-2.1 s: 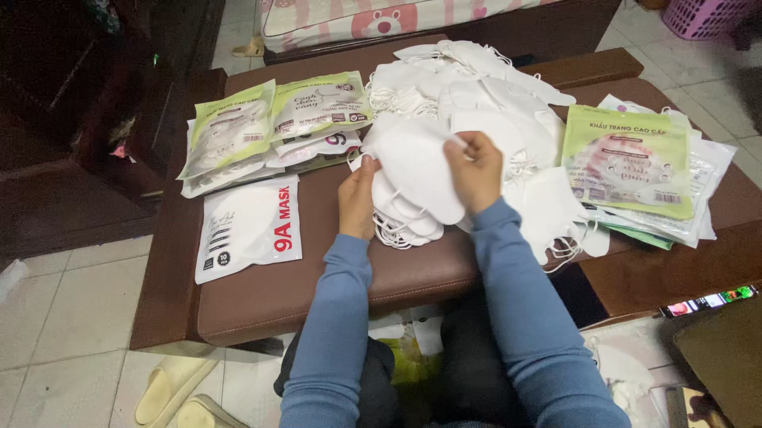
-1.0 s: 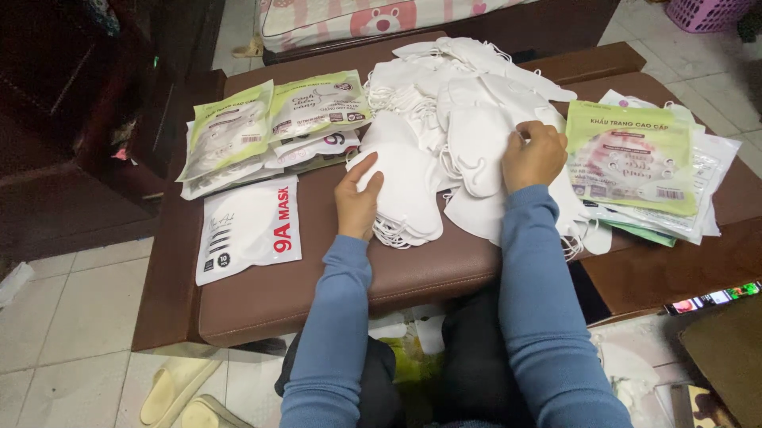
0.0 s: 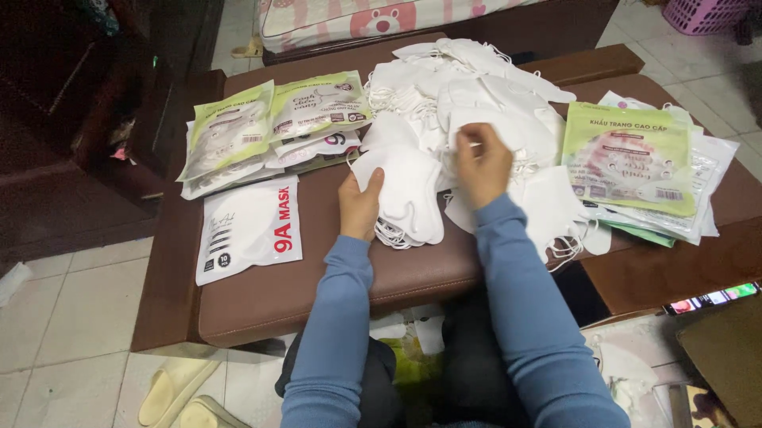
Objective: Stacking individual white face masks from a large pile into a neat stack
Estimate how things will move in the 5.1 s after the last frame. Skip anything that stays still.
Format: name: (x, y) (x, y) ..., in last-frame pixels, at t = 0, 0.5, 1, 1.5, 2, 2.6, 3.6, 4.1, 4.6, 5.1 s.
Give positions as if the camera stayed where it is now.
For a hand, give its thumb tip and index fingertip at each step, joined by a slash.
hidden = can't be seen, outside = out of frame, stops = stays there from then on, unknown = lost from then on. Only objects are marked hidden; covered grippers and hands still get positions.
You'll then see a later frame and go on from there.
stack of white face masks: (402, 202) (403, 200) (403, 201) (407, 215) (406, 217) (404, 219) (405, 221) (405, 204) stops
white face mask: (486, 128) (481, 148) (487, 140) (417, 172) (408, 174) (400, 176) (399, 182) (404, 187) (397, 186) hidden
white face mask: hidden hidden hidden (490, 135) (490, 135) (490, 135) (490, 135) (490, 135) (488, 146) (404, 184)
left hand: (384, 166)/(379, 165) (384, 168)/(380, 165) (383, 167)/(382, 167) (383, 169)/(385, 168) (373, 160)/(383, 161) (362, 158)/(373, 157) (362, 156)/(379, 157) (391, 179)/(390, 163) (379, 178)/(375, 164) (374, 158)/(380, 159)
right hand: (462, 133)/(465, 127) (503, 142)/(524, 124) (524, 119)/(529, 115) (453, 146)/(455, 136) (442, 147)/(441, 137) (436, 149)/(430, 145) (430, 149)/(437, 149) (473, 127)/(473, 120) (508, 144)/(524, 128) (424, 153)/(429, 146)

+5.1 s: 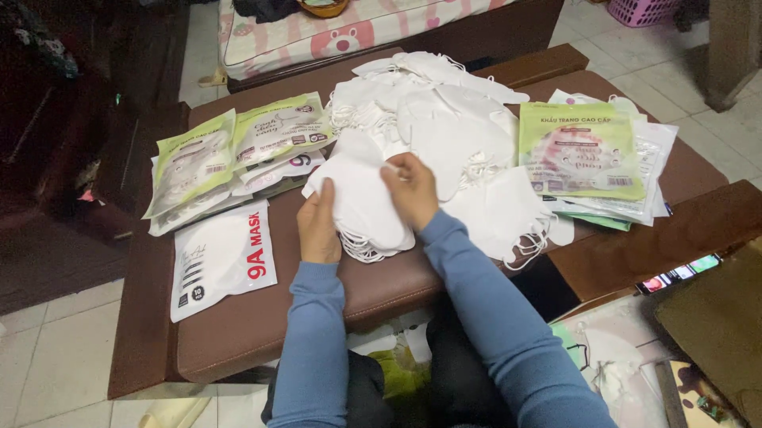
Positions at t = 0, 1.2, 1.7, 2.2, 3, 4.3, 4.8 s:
white face mask: (443, 147) (359, 201) (355, 201) (355, 201) hidden hidden hidden
white face mask: (474, 109) (474, 109) (470, 110) (445, 70) (367, 207) (314, 201) (313, 202)
left hand: (334, 177)/(341, 176) (335, 179)/(337, 178) (333, 194)/(283, 164) (330, 198)/(297, 164) (357, 199)/(344, 175) (302, 196)/(296, 181) (299, 196)/(293, 180)
right hand: (386, 166)/(390, 158) (381, 175)/(383, 166) (444, 123)/(449, 115) (446, 95)/(452, 74) (378, 176)/(379, 154) (362, 217)/(386, 173) (370, 206)/(388, 143)

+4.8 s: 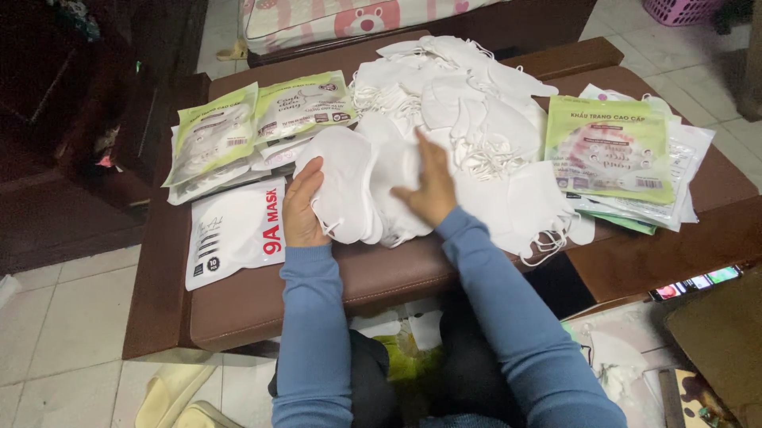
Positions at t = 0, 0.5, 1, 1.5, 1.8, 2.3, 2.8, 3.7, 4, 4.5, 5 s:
stack of white face masks: (399, 190) (460, 151) (463, 151) stops
white face mask: (338, 184) (370, 195) (374, 199) hidden hidden hidden hidden hidden hidden hidden hidden
white face mask: hidden (462, 140) (419, 140) (385, 170) (387, 170) (422, 132) (383, 171) (385, 187) (387, 187) (390, 188) hidden
white face mask: hidden hidden hidden (467, 143) (467, 143) (467, 143) (467, 143) (467, 143) (464, 144) (451, 137) (387, 187)
left hand: (322, 177)/(317, 161) (353, 183)/(352, 171) (356, 169)/(360, 169) (341, 163)/(354, 162) (345, 165)/(354, 163) (345, 171)/(349, 169) (342, 160)/(352, 165) (362, 182)/(361, 168) (365, 184)/(365, 171) (359, 169)/(366, 169) (371, 167)/(368, 171)
right hand: (393, 192)/(417, 128) (471, 148)/(502, 121) (456, 135)/(462, 131) (420, 161)/(422, 161) (425, 156)/(427, 156) (456, 138)/(455, 140) (422, 159)/(423, 161) (481, 139)/(506, 116) (491, 137)/(497, 133) (482, 120)/(486, 115) (415, 156)/(419, 147)

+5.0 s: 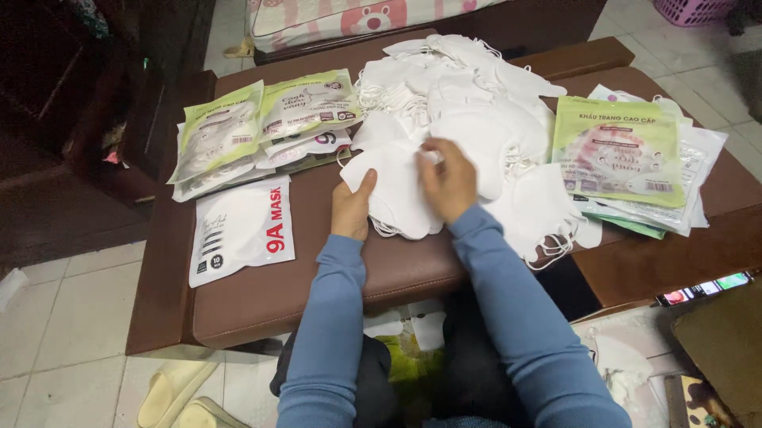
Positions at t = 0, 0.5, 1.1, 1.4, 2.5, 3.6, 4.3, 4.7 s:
white face mask: (476, 140) (469, 148) (415, 163) (405, 173) (388, 183) stops
white face mask: hidden hidden hidden (479, 142) (479, 142) (479, 142) (473, 147) (447, 146)
left hand: (377, 166)/(373, 170) (380, 166)/(379, 172) (373, 164)/(366, 163) (360, 159)/(372, 162) (367, 165)/(364, 160) (389, 172)/(351, 149) (369, 179)/(368, 159) (363, 165)/(365, 159)
right hand: (421, 155)/(425, 146) (482, 144)/(510, 125) (451, 135)/(458, 128) (430, 142)/(434, 138) (401, 163)/(420, 145) (405, 162)/(417, 136) (484, 139)/(507, 128) (470, 125)/(483, 118)

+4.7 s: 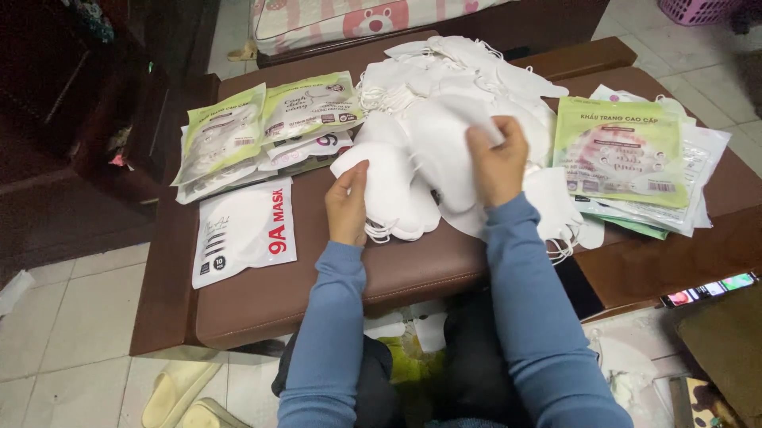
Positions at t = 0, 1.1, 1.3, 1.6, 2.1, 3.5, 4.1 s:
white face mask: (448, 149) (397, 183) (394, 184) (391, 183) hidden hidden hidden
white face mask: hidden (478, 139) (477, 141) (478, 132) (386, 181) (384, 186) (383, 186)
right hand: (471, 128)/(484, 121) (504, 142)/(521, 122) (512, 142)/(525, 117) (516, 116)/(518, 102) (408, 155)/(414, 140) (396, 162)/(403, 155) (490, 138)/(510, 118)

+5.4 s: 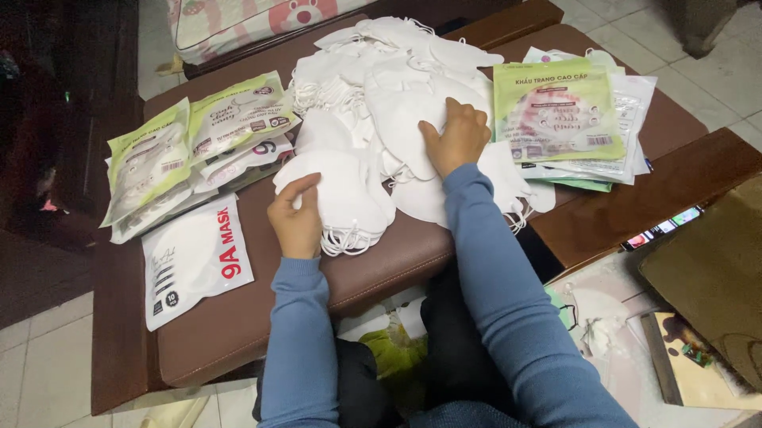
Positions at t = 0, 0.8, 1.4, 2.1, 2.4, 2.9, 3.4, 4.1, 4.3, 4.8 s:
white face mask: (407, 124) (390, 132) (338, 189) (338, 189) hidden hidden hidden hidden hidden hidden
white face mask: hidden hidden (399, 111) (402, 113) (340, 178) (339, 186) (342, 186) (285, 178) (262, 181) (247, 184)
stack of white face masks: (343, 204) (343, 206) (343, 206) (343, 205) (345, 209) (346, 205) (350, 205) (346, 206) (341, 204) (378, 135)
left hand: (314, 187)/(316, 174) (304, 175)/(309, 171) (304, 178)/(308, 184) (305, 173)/(309, 179) (291, 161)/(310, 170) (313, 171)/(310, 170) (321, 172)/(319, 174) (262, 175)/(256, 166) (231, 180)/(219, 174) (215, 182)/(202, 177)
right hand: (425, 124)/(449, 103) (432, 101)/(430, 98) (403, 117)/(403, 111) (441, 94)/(444, 89) (374, 142)/(377, 135) (396, 119)/(398, 117) (416, 117)/(415, 118) (351, 199)/(361, 149) (333, 209)/(357, 147) (385, 133)/(418, 88)

